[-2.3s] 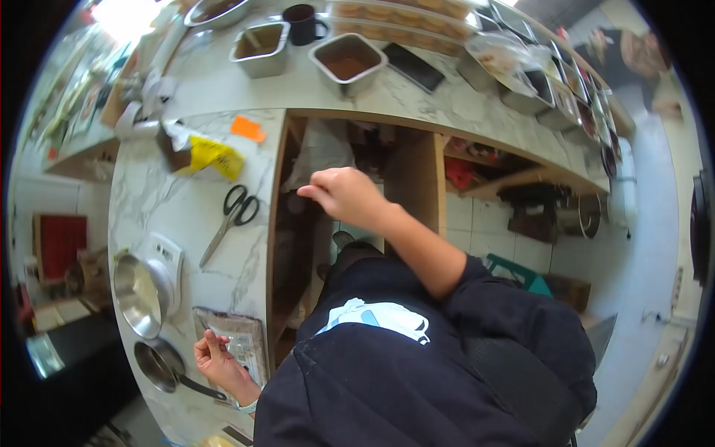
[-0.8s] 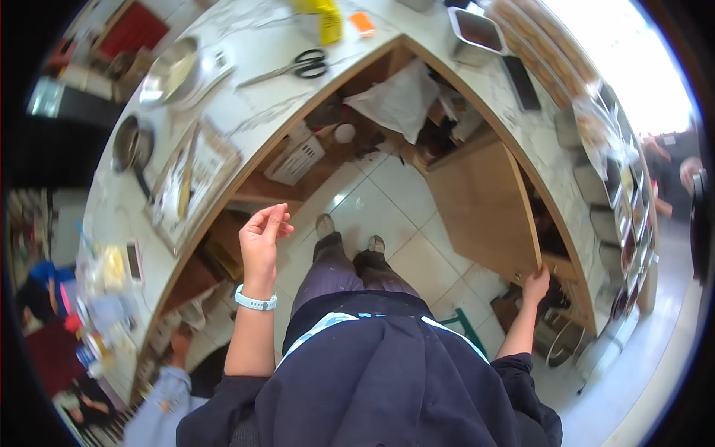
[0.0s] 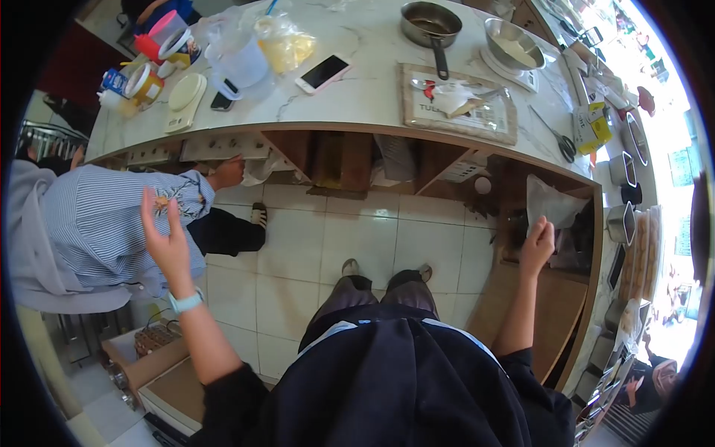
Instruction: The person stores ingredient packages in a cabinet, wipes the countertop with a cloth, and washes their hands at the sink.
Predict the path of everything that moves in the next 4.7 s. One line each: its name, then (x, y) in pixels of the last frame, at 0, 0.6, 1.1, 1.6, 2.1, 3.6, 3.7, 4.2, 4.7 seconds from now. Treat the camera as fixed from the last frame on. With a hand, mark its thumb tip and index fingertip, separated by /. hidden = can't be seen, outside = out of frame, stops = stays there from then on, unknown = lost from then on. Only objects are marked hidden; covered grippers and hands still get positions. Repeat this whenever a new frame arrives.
purple and white powder packet: hidden hidden hidden hidden hidden (519, 341) (522, 342) (540, 269) (555, 204)
small spoon with black disc handle: hidden hidden hidden hidden hidden (529, 353) (530, 356) (534, 262) (608, 219)
left hand: (168, 199)/(146, 184) (256, 197)/(249, 194) (301, 177)/(300, 183) (295, 180)/(296, 184) (321, 191)/(319, 191) (539, 339)/(528, 340) (543, 347)/(531, 345) (553, 259)/(554, 277) (561, 206)/(566, 216)
right hand: (542, 215)/(539, 223) (471, 232)/(484, 218) (423, 292)/(431, 287) (405, 301)/(410, 298) (420, 311)/(419, 317) (518, 343)/(517, 325) (517, 344)/(515, 332) (560, 289)/(555, 279) (606, 226)/(616, 215)

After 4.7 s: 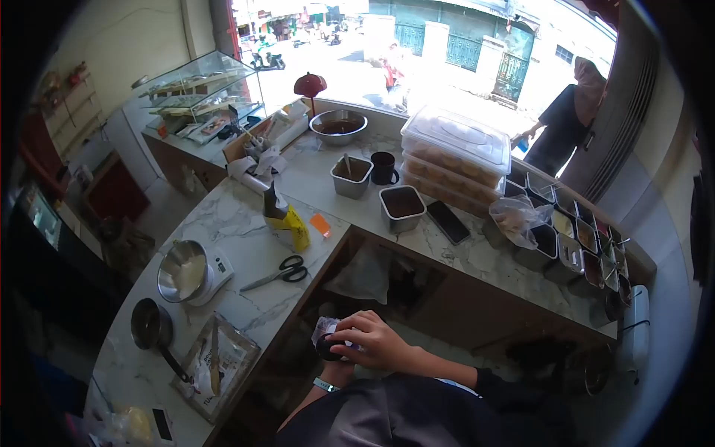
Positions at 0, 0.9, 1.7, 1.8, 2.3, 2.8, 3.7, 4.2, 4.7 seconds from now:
purple and white powder packet: (327, 333) (333, 350) (223, 402) (217, 403) (214, 360) (209, 325) (185, 317) (181, 325) (182, 331)
small spoon with black disc handle: (328, 348) (339, 330) (204, 409) (200, 409) (208, 342) (205, 274) (171, 264) (164, 276) (168, 253)
left hand: (332, 326)/(346, 321) (317, 344)/(329, 328) (194, 402)/(200, 388) (188, 401)/(194, 387) (181, 368)/(190, 363) (183, 337)/(192, 328) (165, 330)/(174, 319) (163, 338)/(173, 327) (168, 344)/(176, 333)
right hand: (338, 350)/(331, 330) (348, 326)/(331, 318) (213, 407)/(202, 400) (209, 409)/(199, 400) (200, 334)/(212, 333) (197, 260)/(207, 268) (166, 251)/(170, 258) (158, 264)/(164, 270) (164, 243)/(171, 247)

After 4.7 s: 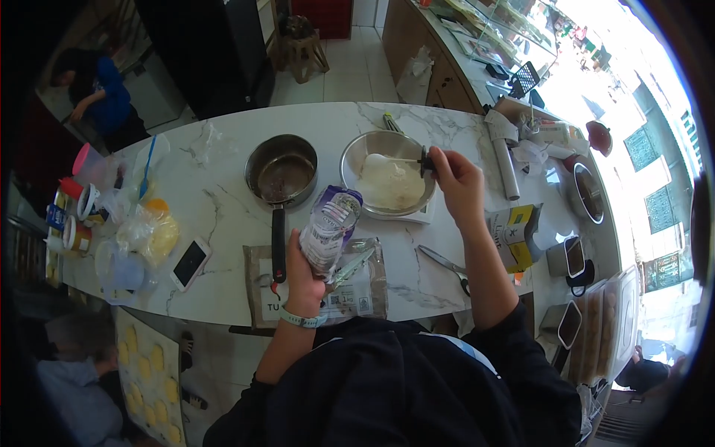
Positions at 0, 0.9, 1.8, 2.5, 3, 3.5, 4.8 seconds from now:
purple and white powder packet: (330, 231) (336, 249) (335, 246) (348, 240) (345, 241) (345, 239) (341, 259)
small spoon with black disc handle: (422, 162) (373, 235) (389, 248) (426, 215) (421, 211) (422, 206) (369, 255)
left hand: (297, 228)/(319, 224) (294, 235)/(306, 230) (296, 227)/(311, 221) (309, 227)/(325, 222) (304, 230)/(322, 225) (304, 230)/(322, 225) (314, 238)/(339, 229)
right hand: (434, 151)/(430, 158) (378, 225)/(380, 220) (395, 237)/(396, 233) (441, 199)/(430, 202) (434, 195)/(424, 200) (437, 189)/(426, 196) (384, 265)/(378, 246)

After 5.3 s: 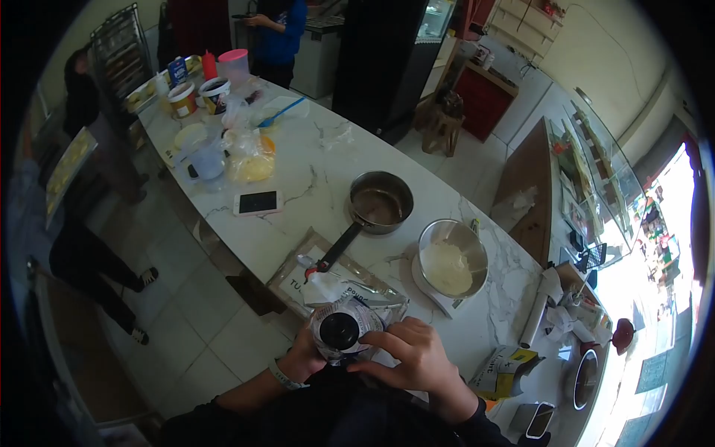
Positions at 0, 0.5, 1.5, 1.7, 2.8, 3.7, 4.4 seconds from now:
purple and white powder packet: (343, 325) (191, 323) (230, 259) (238, 257) hidden hidden hidden
small spoon with black disc handle: (338, 331) (189, 328) hidden hidden hidden hidden hidden
left hand: (328, 307)/(350, 308) (193, 321)/(206, 319) (193, 410)/(201, 411) (199, 402)/(203, 406) (203, 328)/(197, 304) (251, 243)/(235, 250) (243, 234)/(223, 246)
right hand: (361, 362)/(370, 338) (183, 340)/(192, 340) (232, 257)/(236, 259) (239, 249)/(241, 251) (198, 312)/(186, 313) (467, 315)/(471, 296) (470, 309)/(474, 292)

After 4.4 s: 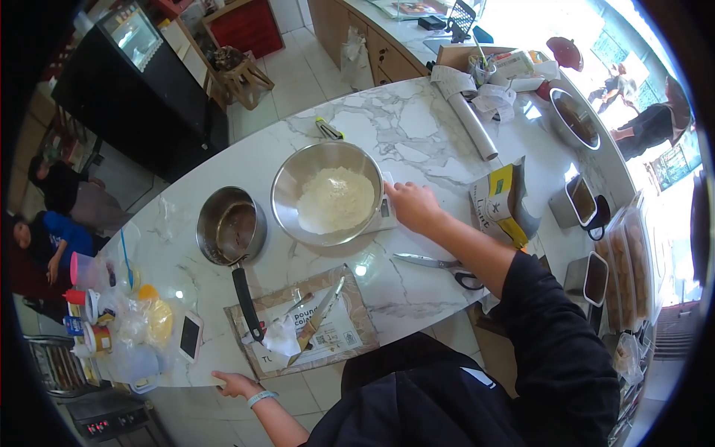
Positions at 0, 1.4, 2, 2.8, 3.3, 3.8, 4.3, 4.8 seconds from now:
steel bowl of white flour: (327, 192) hidden (599, 150) (552, 131) (563, 111) (560, 108) (566, 112) (560, 111)
square steel tub of brown powder: (590, 278) (590, 278) (590, 278) (587, 278) (533, 188) (545, 137) stops

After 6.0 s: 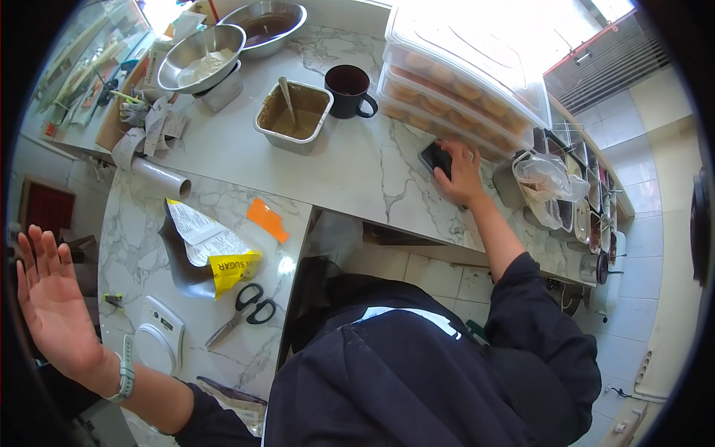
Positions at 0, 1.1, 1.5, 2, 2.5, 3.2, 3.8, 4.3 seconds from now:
left hand: (24, 273)/(29, 233) (103, 412)/(97, 397) (106, 412)/(101, 399) (105, 405)/(100, 392) (107, 397)/(102, 384) (108, 400)/(104, 389) (110, 404)/(106, 393) (111, 406)/(107, 396)
right hand: (441, 169)/(446, 144) (454, 176)/(459, 153) (455, 172)/(459, 150) (460, 171)/(464, 150) (458, 191)/(464, 171) (457, 189)/(463, 169) stops

